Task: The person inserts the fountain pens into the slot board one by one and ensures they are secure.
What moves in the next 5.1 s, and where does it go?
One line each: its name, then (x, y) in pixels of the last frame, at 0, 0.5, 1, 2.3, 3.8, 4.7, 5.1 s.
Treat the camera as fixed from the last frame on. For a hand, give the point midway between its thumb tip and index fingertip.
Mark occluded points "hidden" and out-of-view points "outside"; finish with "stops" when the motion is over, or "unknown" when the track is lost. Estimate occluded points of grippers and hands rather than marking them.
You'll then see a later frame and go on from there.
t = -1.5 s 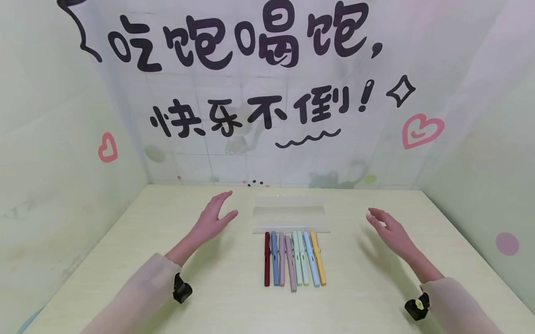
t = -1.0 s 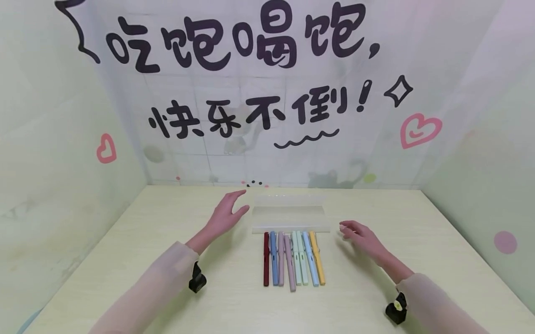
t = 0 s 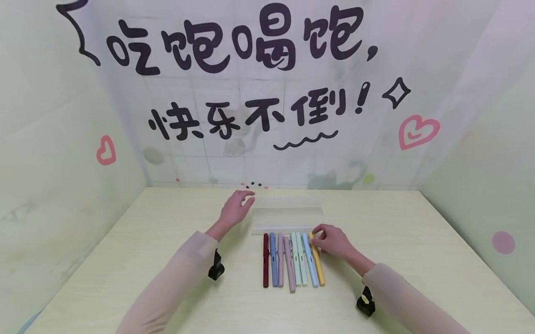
yellow fountain pen: (318, 260) (318, 262) (325, 267) (331, 227) (326, 201) (323, 206) (323, 206)
right hand: (304, 237) (304, 241) (306, 243) (321, 201) (317, 181) (313, 186) (315, 185)

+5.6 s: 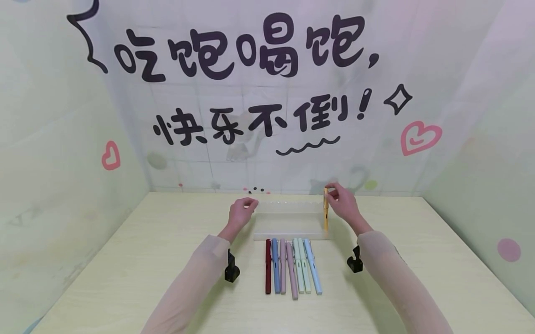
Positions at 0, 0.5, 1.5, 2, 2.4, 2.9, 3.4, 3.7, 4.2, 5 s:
light blue fountain pen: (313, 265) (313, 265) (313, 265) (313, 265) (313, 267) (327, 269) (329, 269) (328, 264) (327, 255) (325, 231)
right hand: (318, 191) (318, 190) (314, 218) (303, 242) (304, 244) (304, 250) (305, 248) (305, 242) (306, 230) (311, 205)

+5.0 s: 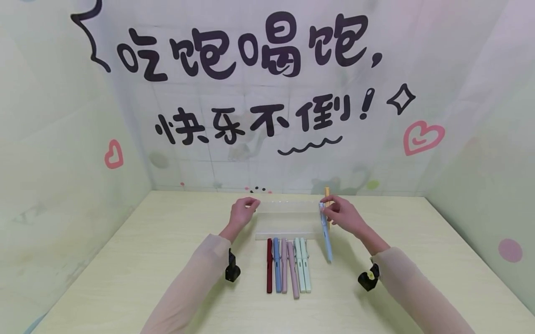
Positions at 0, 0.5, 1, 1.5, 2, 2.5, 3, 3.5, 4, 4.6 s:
light blue fountain pen: (326, 232) (326, 217) (325, 206) (322, 206) (321, 209) stops
right hand: (313, 206) (317, 191) (318, 183) (315, 184) (313, 189) stops

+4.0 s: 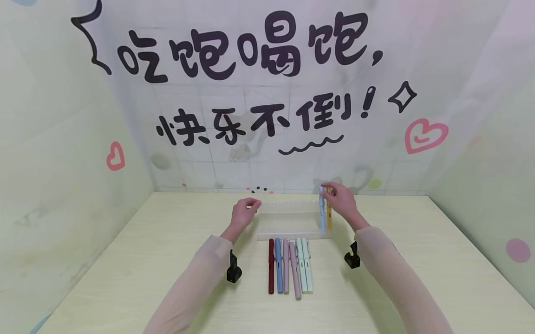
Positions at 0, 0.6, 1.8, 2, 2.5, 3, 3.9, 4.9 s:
mint green fountain pen: (307, 265) (307, 265) (307, 265) (307, 265) (307, 266) (313, 266) (321, 265) (321, 260)
right hand: (313, 189) (314, 188) (300, 234) (297, 241) (295, 247) (299, 246) (301, 244) (300, 235)

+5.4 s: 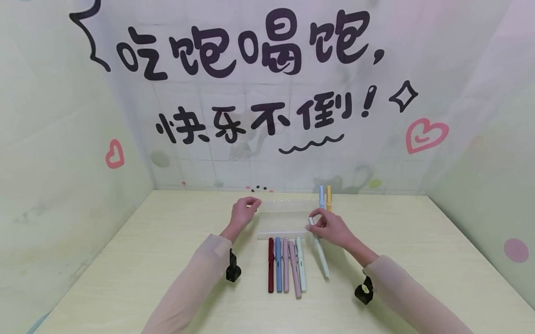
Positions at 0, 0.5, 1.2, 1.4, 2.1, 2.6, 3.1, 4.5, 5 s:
mint green fountain pen: (319, 249) (320, 234) (319, 214) (319, 209) (316, 205) (316, 208) stops
right hand: (301, 223) (303, 207) (308, 188) (309, 184) (309, 183) (306, 188) (305, 190) (307, 189) (304, 192)

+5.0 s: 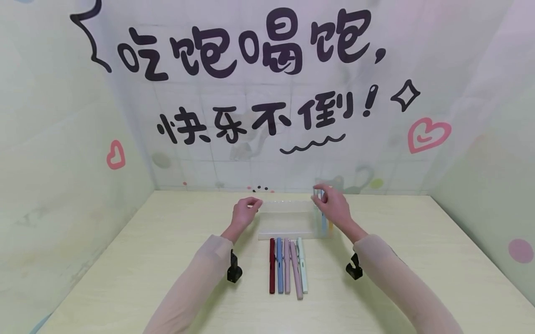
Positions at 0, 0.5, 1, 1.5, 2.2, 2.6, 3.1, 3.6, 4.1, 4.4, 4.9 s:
mint green fountain pen: (303, 265) (303, 265) (303, 265) (306, 270) (308, 272) (315, 271) (318, 269) (313, 255) (315, 243) (316, 232) (315, 218)
right hand: (305, 193) (297, 223) (290, 241) (291, 245) (296, 245) (297, 246) (296, 243) (296, 227) (299, 214) (302, 204) (306, 190)

